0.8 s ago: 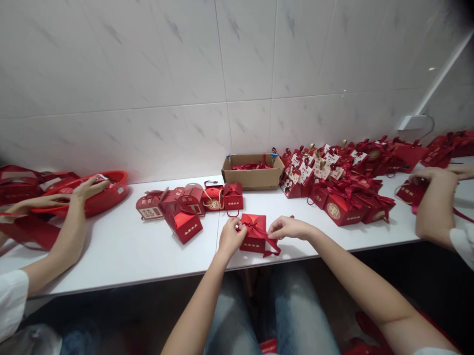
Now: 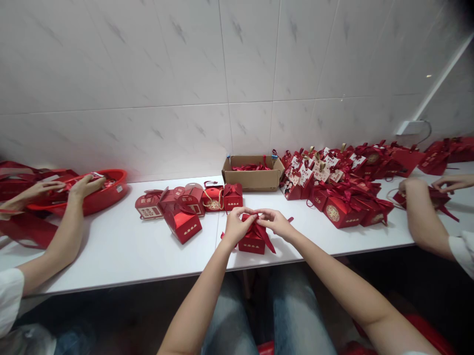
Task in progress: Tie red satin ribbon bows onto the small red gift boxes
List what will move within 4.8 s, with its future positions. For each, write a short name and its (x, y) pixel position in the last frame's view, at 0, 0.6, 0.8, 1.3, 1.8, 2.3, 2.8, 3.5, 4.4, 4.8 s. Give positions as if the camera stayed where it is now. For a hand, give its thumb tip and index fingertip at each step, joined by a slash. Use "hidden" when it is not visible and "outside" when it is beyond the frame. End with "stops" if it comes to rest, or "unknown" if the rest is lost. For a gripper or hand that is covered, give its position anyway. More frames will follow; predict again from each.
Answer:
left hand: (255, 215)/(255, 215) (244, 221)/(236, 231) (242, 229)/(234, 236) (251, 197)/(250, 193) (253, 224)/(252, 220) (252, 221)/(252, 222) (248, 220)/(247, 216) (253, 226)/(254, 227) (252, 227)/(256, 227) (245, 228)/(250, 228)
right hand: (257, 221)/(253, 216) (258, 218)/(256, 220) (258, 219)/(255, 221) (254, 219)/(258, 229) (257, 218)/(259, 214) (257, 222)/(254, 223) (254, 220)/(251, 225) (261, 223)/(259, 218) (256, 220)/(259, 226) (262, 221)/(269, 229)

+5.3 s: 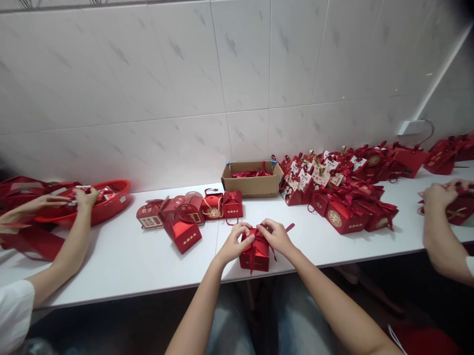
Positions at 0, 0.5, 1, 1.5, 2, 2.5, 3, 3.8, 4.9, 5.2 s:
small red gift box with gold print: (255, 252) (255, 256) (256, 258) (255, 258) (256, 257) (256, 259) (256, 258) (308, 207) stops
red satin ribbon: (254, 238) (253, 240) (256, 240) (260, 241) (259, 243) (251, 244) (252, 245) (310, 196) stops
left hand: (253, 235)/(249, 240) (257, 237)/(247, 240) (257, 237)/(249, 239) (259, 241)/(245, 243) (251, 234)/(252, 242) (254, 235)/(252, 240) (259, 240)/(249, 244) (258, 264)/(255, 251) (193, 235)/(165, 226) (184, 236)/(171, 228)
right hand: (258, 226)/(261, 232) (259, 229)/(262, 237) (262, 231)/(266, 238) (262, 231)/(269, 238) (263, 228)/(268, 234) (254, 242)/(256, 232) (254, 243)/(256, 231) (305, 212)/(331, 201) (300, 226)/(303, 219) (295, 232)/(290, 225)

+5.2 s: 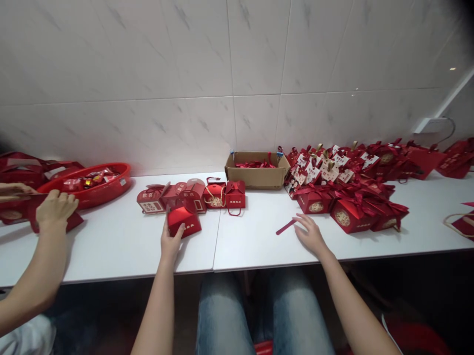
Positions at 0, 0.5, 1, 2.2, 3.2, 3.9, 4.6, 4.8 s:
small red gift box with gold print: (184, 220) (216, 223) (235, 223) (240, 225) (240, 225) (241, 224) (248, 231) (250, 235)
red satin ribbon: hidden hidden (305, 221) (378, 283) (271, 262) (277, 251) (272, 235) (272, 237)
left hand: (185, 223)/(171, 214) (212, 231)/(205, 219) (236, 225)/(230, 222) (230, 235)/(224, 221) (275, 287)/(273, 308) (238, 215)/(227, 198) (239, 230)/(240, 218) (240, 234)/(241, 219)
right hand: (297, 226)/(293, 219) (292, 231)/(285, 226) (291, 231)/(286, 227) (381, 269)/(356, 274) (270, 250)/(267, 252) (275, 236)/(276, 249) (265, 221)/(269, 229) (264, 222)/(268, 229)

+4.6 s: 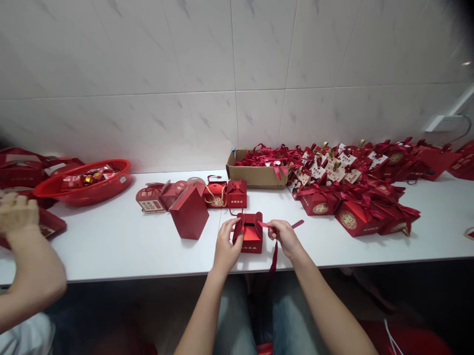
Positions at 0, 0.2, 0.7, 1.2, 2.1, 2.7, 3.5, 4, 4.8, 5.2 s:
small red gift box with gold print: (250, 234) (252, 238) (252, 245) stops
red satin ribbon: (275, 240) (275, 241) (273, 244) (274, 243) (276, 233) (262, 239) (259, 236) (260, 235) (268, 235) (265, 230)
left hand: (240, 232)/(241, 220) (241, 237)/(242, 221) (252, 226)/(257, 226) (254, 230)/(257, 231) (245, 229)/(241, 222) (233, 224)/(233, 227) (235, 225)/(231, 223) (243, 217)/(242, 220) (220, 225)/(228, 234) (242, 219)/(245, 214)
right hand: (268, 224)/(272, 232) (267, 225)/(271, 233) (262, 227)/(268, 237) (263, 231)/(269, 239) (297, 214)/(288, 214) (249, 226)/(252, 237) (248, 221)/(249, 232) (250, 223)/(250, 232) (284, 266)/(272, 271) (287, 241)/(282, 234)

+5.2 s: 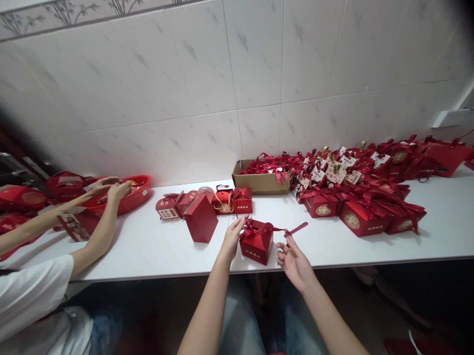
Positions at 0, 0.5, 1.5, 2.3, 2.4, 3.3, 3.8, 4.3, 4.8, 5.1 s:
red satin ribbon: (267, 229) (269, 223) (269, 211) (265, 203) (266, 204) (255, 192) (254, 195) (252, 204) (253, 198) (254, 220)
left hand: (246, 220)/(249, 216) (240, 217)/(237, 209) (235, 197)/(229, 196) (238, 186)/(235, 179) (239, 186)/(236, 179) (252, 187)/(251, 185) (255, 198)/(253, 205) (250, 206)/(254, 204) (248, 200)/(246, 193) (212, 207)/(211, 202)
right hand: (287, 239)/(284, 233) (291, 213)/(288, 206) (272, 192)/(269, 186) (266, 187)/(264, 182) (266, 186)/(264, 181) (253, 184)/(252, 193) (259, 188)/(259, 198) (259, 202)/(255, 208) (264, 191)/(258, 191) (295, 208)/(291, 210)

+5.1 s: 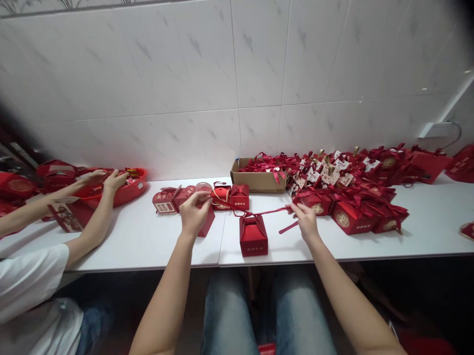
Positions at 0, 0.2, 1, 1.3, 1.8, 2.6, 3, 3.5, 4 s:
red satin ribbon: (252, 214) (254, 224) (254, 226) (252, 226) (252, 226) (252, 227) (251, 226) (254, 224) (252, 221)
left hand: (212, 200)/(210, 196) (199, 217)/(200, 214) (214, 221)/(214, 220) (247, 221)/(241, 227) (244, 219)/(245, 223) (240, 222)/(239, 228) (238, 222)/(238, 228) (240, 222)/(236, 219) (255, 212)/(254, 213)
right hand: (291, 204)/(287, 206) (306, 222)/(306, 230) (288, 218)/(286, 212) (247, 240)/(245, 215) (245, 240)/(244, 218) (262, 219)/(264, 225) (263, 224)/(271, 232) (264, 221)/(259, 218) (256, 222)/(254, 213)

